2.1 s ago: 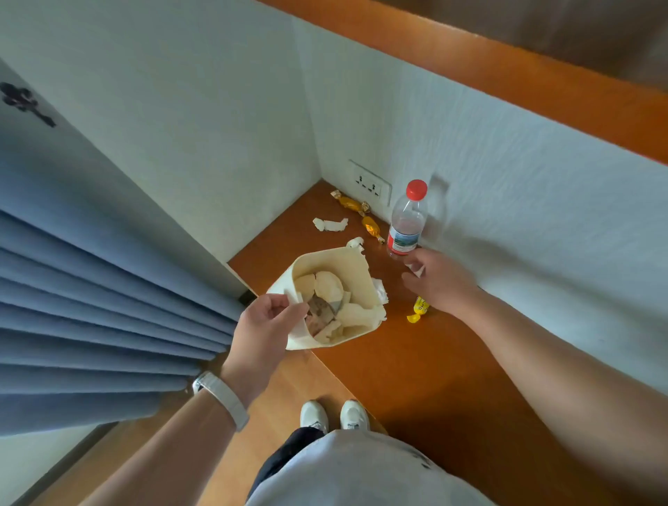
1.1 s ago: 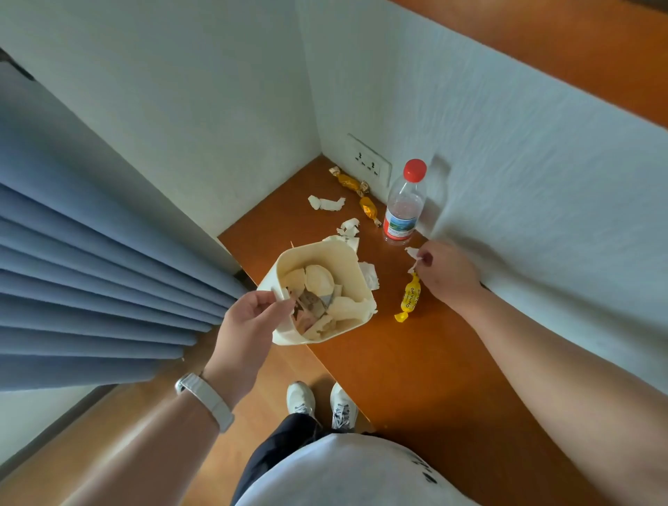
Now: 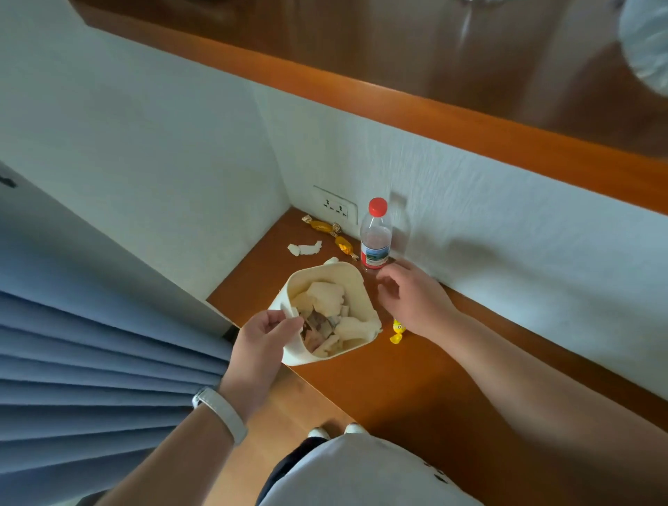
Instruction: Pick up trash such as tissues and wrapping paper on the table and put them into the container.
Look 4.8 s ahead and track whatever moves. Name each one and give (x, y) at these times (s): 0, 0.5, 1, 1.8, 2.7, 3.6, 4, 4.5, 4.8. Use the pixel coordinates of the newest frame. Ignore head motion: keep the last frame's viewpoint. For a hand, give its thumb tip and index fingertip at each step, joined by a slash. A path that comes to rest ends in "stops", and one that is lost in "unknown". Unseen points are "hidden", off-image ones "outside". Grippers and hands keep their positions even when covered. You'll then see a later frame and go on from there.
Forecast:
cream plastic container: (327, 313) (300, 310) (311, 309) (310, 304) (308, 307) (251, 314) (239, 297) (231, 272) (214, 270)
white tissue piece: (326, 296) (298, 295) (310, 292) (310, 288) (312, 290) (248, 299) (235, 282) (225, 257) (205, 253)
yellow candy wrapper: (398, 331) (398, 321) (398, 331) (366, 299) (332, 330) (273, 328) (258, 309) (236, 288) (220, 287)
square white tissue piece: (357, 307) (357, 307) (357, 307) hidden hidden (348, 304) (338, 279) (252, 257) (217, 265)
left hand: (299, 316)/(298, 321) (271, 317)/(274, 322) (282, 314)/(284, 317) (278, 304)/(280, 308) (282, 308)/(282, 310) (218, 323)/(224, 330) (210, 304)/(213, 310) (203, 278)/(206, 282) (186, 274)/(191, 279)
right hand: (379, 286)/(378, 275) (400, 330)/(389, 306) (408, 330)/(408, 322) (370, 309)/(364, 293) (337, 329)/(334, 316) (354, 315)/(352, 297) (342, 287)/(341, 282) (256, 262)/(257, 255) (246, 264)/(250, 246)

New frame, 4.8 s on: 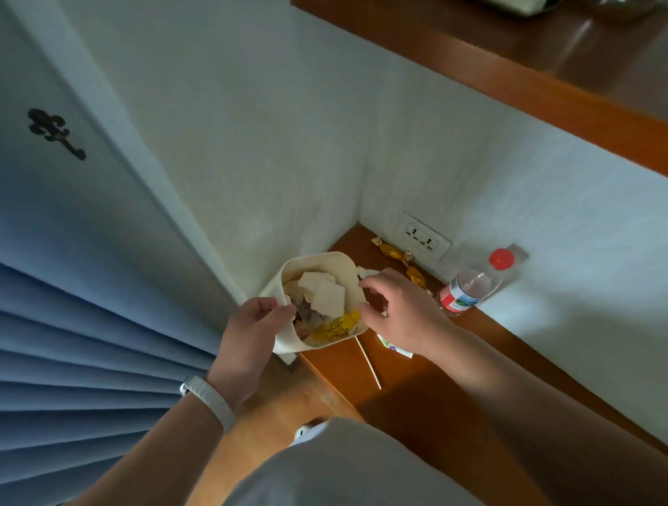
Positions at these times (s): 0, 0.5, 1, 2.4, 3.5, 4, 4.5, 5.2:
cream plastic container: (318, 302) (305, 304) (303, 314) (320, 329) (321, 322) (331, 315) (333, 317) (337, 320)
white tissue piece: (312, 281) (297, 287) (296, 296) (313, 308) (315, 304) (325, 295) hidden hidden
yellow candy wrapper: (335, 328) (322, 330) (318, 342) (333, 359) (333, 351) (342, 341) (340, 346) (354, 348)
square white tissue piece: (329, 298) (311, 306) (309, 316) (325, 331) (326, 325) (336, 316) (330, 326) hidden
thin wooden stick: (368, 362) (368, 362) (361, 356) (370, 284) hidden hidden hidden hidden
crushed white paper cup: (395, 345) (395, 345) (395, 345) (395, 345) (394, 328) (406, 321) (356, 299) (338, 325)
left hand: (289, 303)/(289, 307) (273, 309)/(273, 319) (270, 316)/(270, 321) (288, 328)/(287, 335) (292, 325)/(292, 331) (304, 311)/(303, 317) (304, 313)/(301, 321) (313, 315)/(307, 320)
right hand: (358, 301)/(358, 278) (366, 367)/(377, 354) (373, 374)/(378, 374) (370, 289)/(365, 283) (396, 346)/(407, 308) (408, 312)/(410, 300) (357, 290)/(360, 283) (379, 303)/(385, 284)

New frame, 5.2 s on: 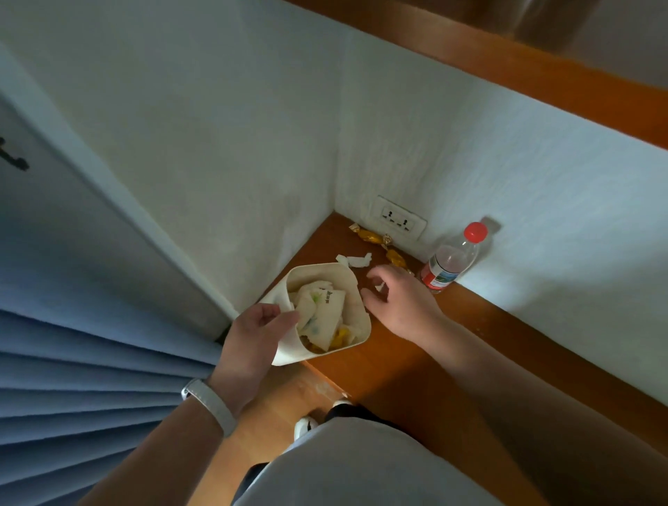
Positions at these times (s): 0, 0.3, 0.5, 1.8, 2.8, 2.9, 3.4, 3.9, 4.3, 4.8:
cream plastic container: (320, 312) (319, 303) (314, 301) (301, 310) (303, 302) (305, 301) (309, 306) (310, 319) (303, 315) (307, 300)
yellow candy wrapper: (340, 337) (340, 328) (335, 323) (328, 331) (327, 320) (329, 320) (333, 327) (337, 344) (329, 337) (330, 320)
crushed white paper cup: (322, 316) (319, 310) (314, 307) (303, 312) (304, 308) (306, 307) (309, 310) (312, 325) (304, 320) (307, 306)
crumpled white tissue scrap: (379, 287) (379, 287) (380, 286) (345, 288) (335, 303) (337, 303) (342, 307) (348, 323) (340, 317) (339, 302)
small white tissue wad: (387, 277) (387, 277) hidden hidden (378, 281) (379, 284) (379, 272) (333, 276) hidden hidden
left hand: (295, 310)/(290, 315) (291, 304)/(286, 307) (286, 306)/(283, 310) (274, 312)/(272, 321) (275, 310)/(275, 316) (279, 307)/(277, 313) (276, 312)/(277, 319) (282, 325)/(282, 329) (276, 323)/(276, 326) (282, 307)/(277, 310)
right hand: (361, 289)/(366, 271) (386, 294)/(386, 273) (381, 296)/(379, 272) (340, 298)/(337, 278) (378, 285)/(376, 271) (382, 285)/(377, 276) (375, 275)/(379, 270) (329, 281)/(333, 268) (343, 274)/(349, 261) (358, 276)/(352, 254)

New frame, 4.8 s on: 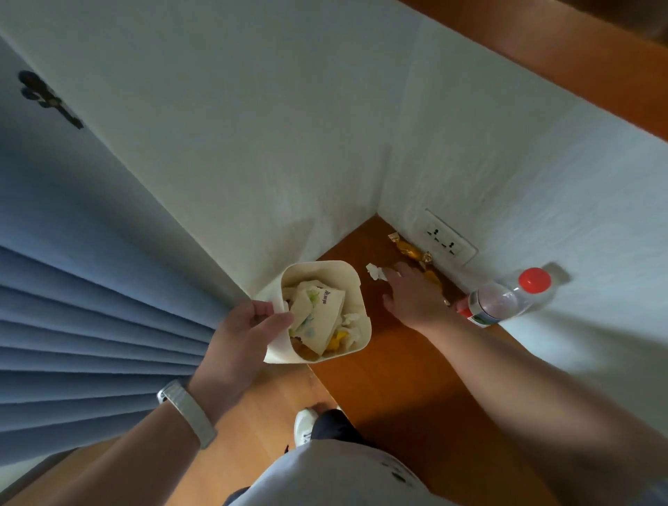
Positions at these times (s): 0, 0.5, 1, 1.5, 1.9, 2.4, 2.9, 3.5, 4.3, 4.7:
cream plastic container: (318, 312) (330, 312) (326, 320) (314, 332) (314, 326) (307, 308) (310, 308) (312, 324) (309, 290) (306, 286)
yellow candy wrapper: (337, 340) (348, 340) (347, 348) (338, 365) (337, 355) (330, 332) (332, 335) (343, 342) (327, 317) (323, 314)
crushed white paper cup: (317, 317) (330, 317) (326, 324) (316, 340) (314, 333) (307, 315) (309, 314) (314, 330) (290, 298) (288, 293)
crumpled white tissue scrap: (352, 322) (363, 323) (362, 330) (353, 346) (349, 333) (340, 313) (346, 316) hidden hidden hidden
white tissue strip: (386, 274) (393, 291) (391, 272) (334, 292) (313, 295) (305, 280) (311, 278) (313, 271) (314, 261) (312, 258)
small white tissue scrap: (373, 271) (373, 271) (373, 271) (373, 271) (373, 271) (373, 275) (376, 270) (308, 283) hidden hidden
gold candy wrapper: (432, 278) (432, 278) (432, 278) (432, 278) (432, 278) (432, 278) (432, 278) (432, 278) (419, 278) (413, 278)
left hand: (289, 314)/(285, 315) (298, 315)/(298, 319) (295, 319)/(293, 324) (285, 334)/(286, 334) (284, 330)/(284, 333) (276, 318)/(275, 322) (276, 313)/(277, 322) (287, 309)/(282, 322) (273, 286)/(274, 296) (278, 287)/(274, 294)
right hand: (385, 292)/(384, 267) (401, 299)/(396, 292) (395, 286)/(395, 279) (340, 287)/(336, 281) (380, 276)/(381, 271) (375, 283)/(368, 266) (372, 271)/(368, 263) (305, 288)/(298, 272) (417, 288)/(436, 276) (415, 294)/(420, 283)

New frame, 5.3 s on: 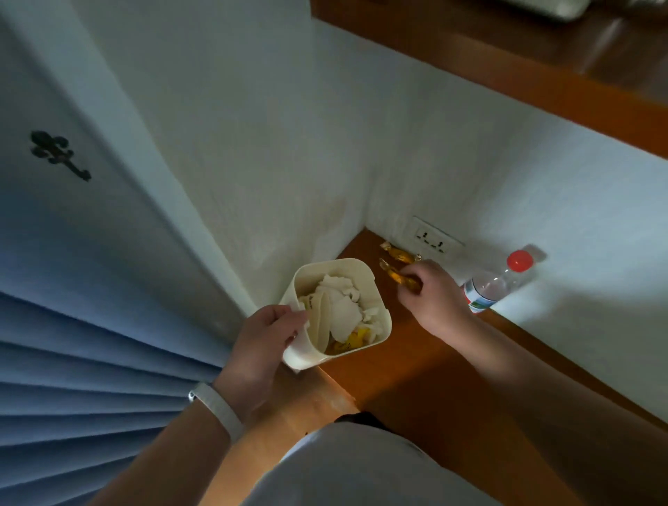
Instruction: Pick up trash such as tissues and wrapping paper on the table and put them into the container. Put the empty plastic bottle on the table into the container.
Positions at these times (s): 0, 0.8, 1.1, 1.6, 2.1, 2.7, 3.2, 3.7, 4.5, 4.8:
cream plastic container: (336, 312) (353, 327) (367, 317) (362, 305) (357, 307) (358, 315) (352, 327) (368, 321) (418, 330) (410, 333)
yellow candy wrapper: (358, 337) (383, 339) (392, 340) (386, 322) (383, 325) (383, 336) (384, 346) (394, 344) (445, 354) (438, 356)
crushed white paper cup: (318, 319) (341, 336) (352, 329) (346, 317) (342, 319) (341, 325) (339, 334) (352, 330) (402, 338) (395, 343)
gold candy wrapper: (402, 278) (374, 356) (377, 351) (374, 333) (369, 335) (369, 348) (367, 363) (380, 356) (434, 365) (428, 368)
gold candy wrapper: (400, 255) (400, 255) (400, 255) (395, 250) (397, 274) (395, 276) (365, 305) (384, 309) (438, 319) (428, 321)
left hand: (305, 311)/(306, 319) (337, 330)/(328, 330) (348, 319)/(337, 322) (337, 313)/(333, 322) (329, 315)/(328, 321) (334, 313)/(326, 322) (331, 326)/(323, 332) (341, 321)/(335, 324) (393, 325)/(384, 330) (384, 330)/(375, 337)
right hand: (398, 286)/(399, 274) (392, 348)/(380, 335) (401, 312)/(393, 304) (402, 270)/(403, 256) (405, 285)/(401, 275) (397, 287)/(395, 273) (368, 308)/(373, 296) (452, 300)/(455, 281) (482, 284)/(515, 256) (482, 290)/(500, 273)

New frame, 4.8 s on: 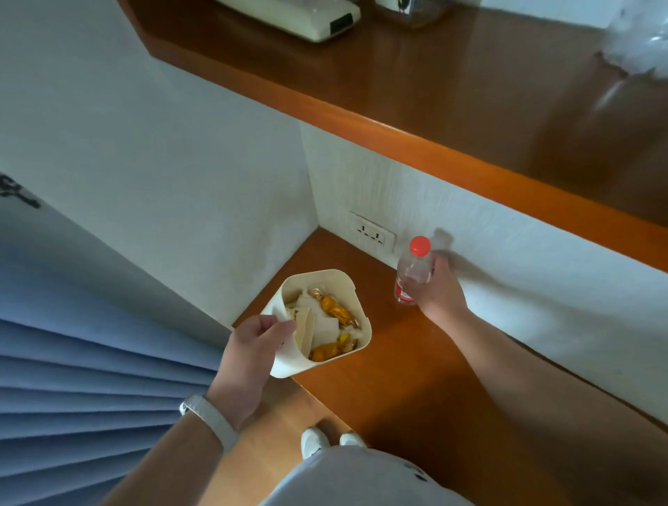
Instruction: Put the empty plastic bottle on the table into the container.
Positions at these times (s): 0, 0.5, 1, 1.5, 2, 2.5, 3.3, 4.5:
cream plastic container: (318, 320) (318, 322) (326, 328) (314, 327) (335, 326) (333, 322) (382, 304) (420, 290)
red-capped plastic bottle: (413, 271) (425, 247) (363, 295) (350, 309) (364, 296) (351, 281) (390, 267) (410, 259)
gold candy wrapper: (328, 351) (329, 350) (350, 354) (347, 356) hidden hidden hidden hidden
gold candy wrapper: (334, 308) (333, 309) hidden hidden hidden hidden (413, 293) (438, 269)
left hand: (290, 319)/(288, 326) (295, 322)/(291, 329) (300, 327)/(303, 333) (300, 333)/(300, 333) (295, 324)/(306, 332) (294, 319)/(307, 325) (352, 309)/(357, 312) (408, 302)/(406, 308)
right hand: (405, 276)/(425, 258) (411, 259)/(435, 238) (357, 307)/(371, 279) (342, 327)/(357, 292) (362, 293)/(367, 297) (363, 298)/(368, 285) (409, 315)/(415, 303) (450, 287)/(444, 280)

